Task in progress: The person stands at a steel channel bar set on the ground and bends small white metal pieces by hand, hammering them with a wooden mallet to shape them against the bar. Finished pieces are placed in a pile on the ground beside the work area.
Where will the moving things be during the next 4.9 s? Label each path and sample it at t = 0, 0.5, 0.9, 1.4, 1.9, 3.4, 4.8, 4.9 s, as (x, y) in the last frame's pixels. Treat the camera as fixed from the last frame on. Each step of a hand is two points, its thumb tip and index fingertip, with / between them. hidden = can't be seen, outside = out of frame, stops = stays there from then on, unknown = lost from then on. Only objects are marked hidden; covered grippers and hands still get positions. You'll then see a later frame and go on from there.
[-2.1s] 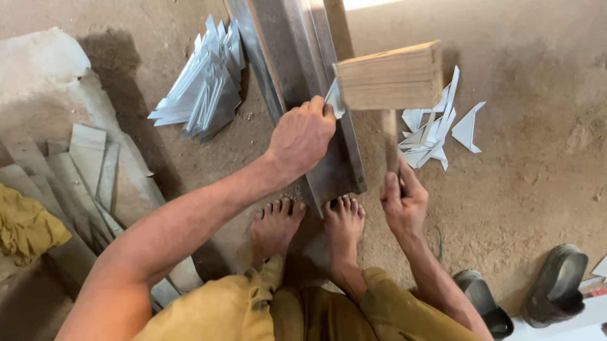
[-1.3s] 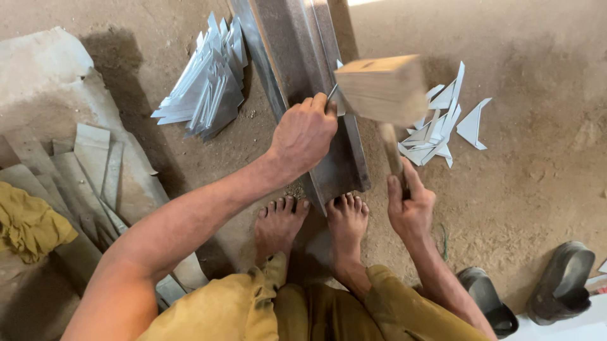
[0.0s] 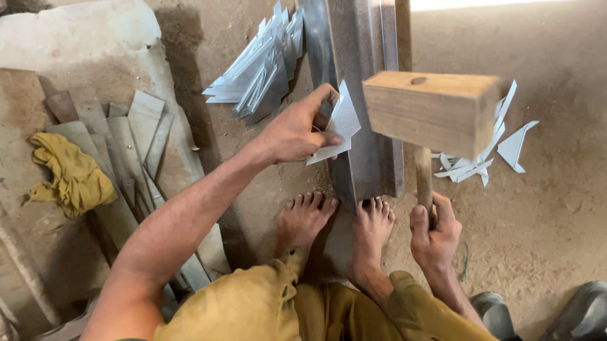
wooden mallet: (429, 116) (429, 101) (483, 129) (472, 99) (498, 99) (432, 118) (437, 101) (459, 110)
triangular white metal piece: (340, 125) (333, 127) (335, 125) (332, 124) (332, 123) (331, 121) (372, 93) (370, 93)
left hand: (340, 139)/(340, 109) (334, 125)/(334, 115) (332, 127)/(337, 113) (330, 125)/(334, 114) (328, 124)/(329, 114) (333, 125)/(316, 123) (373, 79)/(361, 54) (369, 78)/(359, 61)
right hand: (421, 204)/(425, 190) (417, 200)/(415, 191) (440, 210)/(428, 200) (437, 201)/(426, 207) (441, 207)/(426, 211) (400, 200)/(389, 206) (424, 207)/(437, 184) (427, 208)/(441, 187)

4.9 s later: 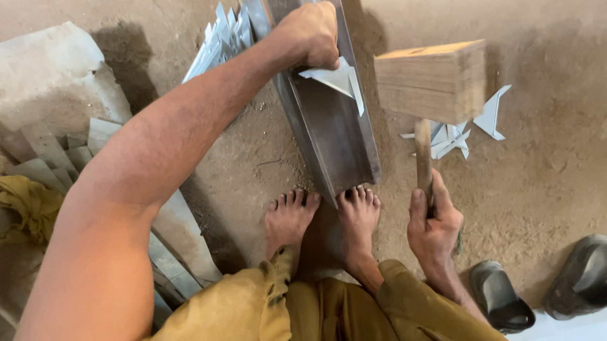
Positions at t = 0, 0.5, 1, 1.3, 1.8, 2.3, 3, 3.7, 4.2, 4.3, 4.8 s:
wooden mallet: (430, 85) (396, 92) (402, 91) (417, 90) (408, 96) (410, 98) (527, 145) (483, 71) (484, 70) (526, 115) (451, 58)
triangular white metal piece: (340, 81) (366, 188) (305, 100) (298, 94) (303, 96) (304, 92) (307, 93) (306, 92) (303, 99) stops
left hand: (336, 65)/(323, 49) (351, 216)/(349, 203) (285, 106)/(279, 95) (286, 95)/(289, 92) (288, 96)/(290, 95) (290, 95)/(290, 94) (294, 93)/(291, 98) (285, 85)/(275, 78) (303, 102)/(277, 86) (301, 103)/(276, 88) (306, 103)/(285, 79)
right hand: (412, 189)/(423, 166) (371, 203)/(369, 193) (407, 164)/(425, 147) (431, 175)/(436, 173) (412, 193)/(407, 198) (406, 180)/(408, 193) (437, 196)/(419, 192) (433, 173)/(413, 188) (422, 179)/(397, 192) (438, 194)/(407, 197) (418, 163)/(398, 177)

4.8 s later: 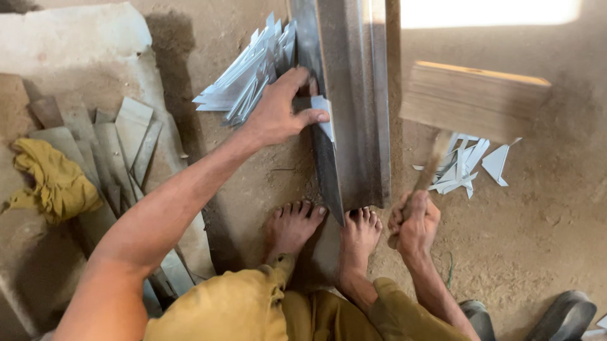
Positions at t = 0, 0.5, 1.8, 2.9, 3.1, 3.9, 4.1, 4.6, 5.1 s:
wooden mallet: (471, 104) (500, 116) (499, 146) (442, 122) (418, 114) (426, 110) (442, 123) (388, 121) (522, 134)
triangular white metal piece: (324, 113) (373, 112) hidden hidden hidden (437, 157) stops
left hand: (330, 121)/(314, 94) (348, 141)/(356, 129) (353, 135)/(352, 124) (322, 149)/(325, 123) (324, 143)/(328, 121) (322, 141)/(327, 123) (321, 140)/(324, 123) (318, 136)/(323, 119) (316, 138)/(319, 123)
right hand: (422, 195)/(400, 205) (434, 205)/(436, 185) (436, 222)/(434, 205) (417, 213)/(419, 192) (411, 207)/(407, 199) (414, 200)/(410, 215) (417, 207)/(409, 218) (403, 206)/(404, 218) (437, 219)/(417, 221)

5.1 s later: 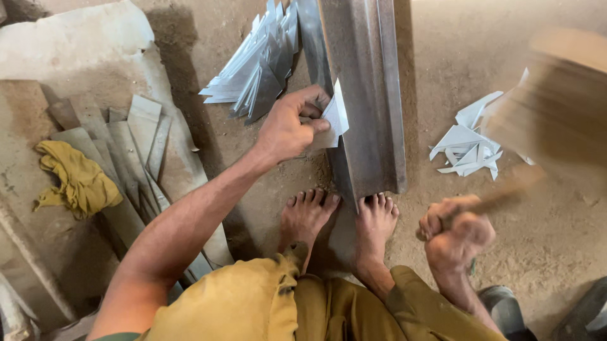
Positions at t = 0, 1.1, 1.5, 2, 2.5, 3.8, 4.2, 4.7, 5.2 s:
wooden mallet: (555, 109) (405, 113) (495, 96) (528, 89) (450, 103) (438, 110) (467, 121) (443, 114) (594, 151)
triangular white metal piece: (334, 117) (332, 119) (399, 87) (375, 90) (375, 91) (335, 99) stops
left hand: (326, 125)/(329, 109) (334, 120)/(318, 119) (375, 90)/(372, 81) (369, 81)/(356, 65) (367, 78)/(368, 64) (319, 97)/(321, 93) (315, 91)/(317, 93) stops
right hand: (457, 205)/(437, 207) (394, 195)/(390, 211) (455, 200)/(466, 182) (455, 197)/(465, 172) (430, 203)/(442, 182) (446, 184)/(465, 176) (429, 202)/(428, 206) (430, 199)/(434, 207) (491, 238)/(464, 219)

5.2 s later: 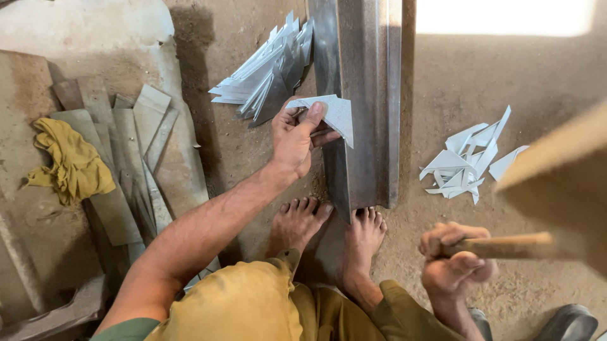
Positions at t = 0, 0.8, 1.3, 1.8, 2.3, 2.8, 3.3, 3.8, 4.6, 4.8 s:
wooden mallet: (564, 185) (485, 146) (575, 271) (400, 121) (496, 129) (436, 113) (434, 134) (489, 145) (396, 133) (411, 125)
triangular white metal piece: (335, 113) (337, 111) (339, 114) (334, 116) (364, 105) (377, 121) (377, 118) (392, 121) (452, 165) (452, 165)
triangular white metal piece: hidden hidden hidden hidden hidden hidden hidden hidden (275, 91) (297, 100)
left hand: (320, 104)/(321, 105) (325, 100)/(330, 100) (340, 111)/(327, 84) (336, 117)/(319, 96) (361, 112)/(352, 105) (358, 146)/(364, 135) (354, 147)/(365, 128) (372, 150)/(383, 137) (276, 107)/(269, 95) (289, 110)/(287, 91)
right hand: (474, 257)/(449, 239) (409, 213)/(402, 212) (517, 278)/(474, 246) (403, 210)/(388, 225) (429, 205)/(414, 206) (421, 206)/(421, 193) (421, 214)/(422, 199) (442, 220)/(443, 208) (397, 214)/(397, 200) (409, 219)/(412, 202)

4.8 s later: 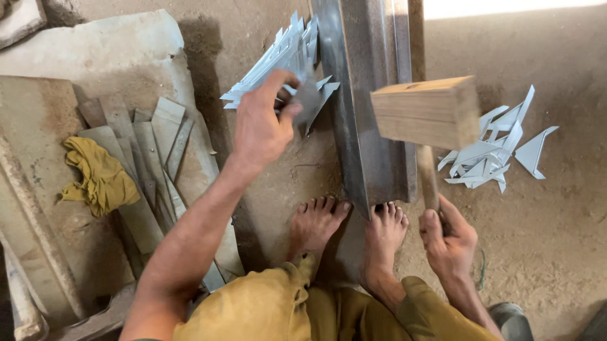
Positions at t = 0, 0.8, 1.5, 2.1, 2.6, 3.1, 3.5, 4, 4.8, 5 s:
wooden mallet: (425, 116) (434, 111) (535, 116) (539, 215) (458, 95) (524, 118) (510, 122) (450, 97) (441, 125) (438, 126)
triangular white metal piece: (305, 100) (346, 136) (344, 135) (345, 132) (346, 129) (349, 129) (362, 122) (381, 96) (397, 104) (403, 210)
left hand: (298, 111)/(295, 92) (345, 136)/(345, 121) (344, 134)/(343, 121) (341, 133)/(339, 120) (344, 133)/(337, 123) (346, 135)/(331, 127) (367, 166)/(354, 149) (378, 86)/(366, 79) (387, 84)/(387, 83) (376, 216)/(386, 207)
right hand: (430, 213)/(432, 194) (434, 208)/(426, 200) (493, 236)/(464, 231) (450, 237)/(440, 227) (433, 187)/(421, 208) (430, 201)/(415, 217) (454, 203)/(442, 212) (451, 203)/(465, 177) (441, 200)/(465, 179) (407, 217)/(423, 195)

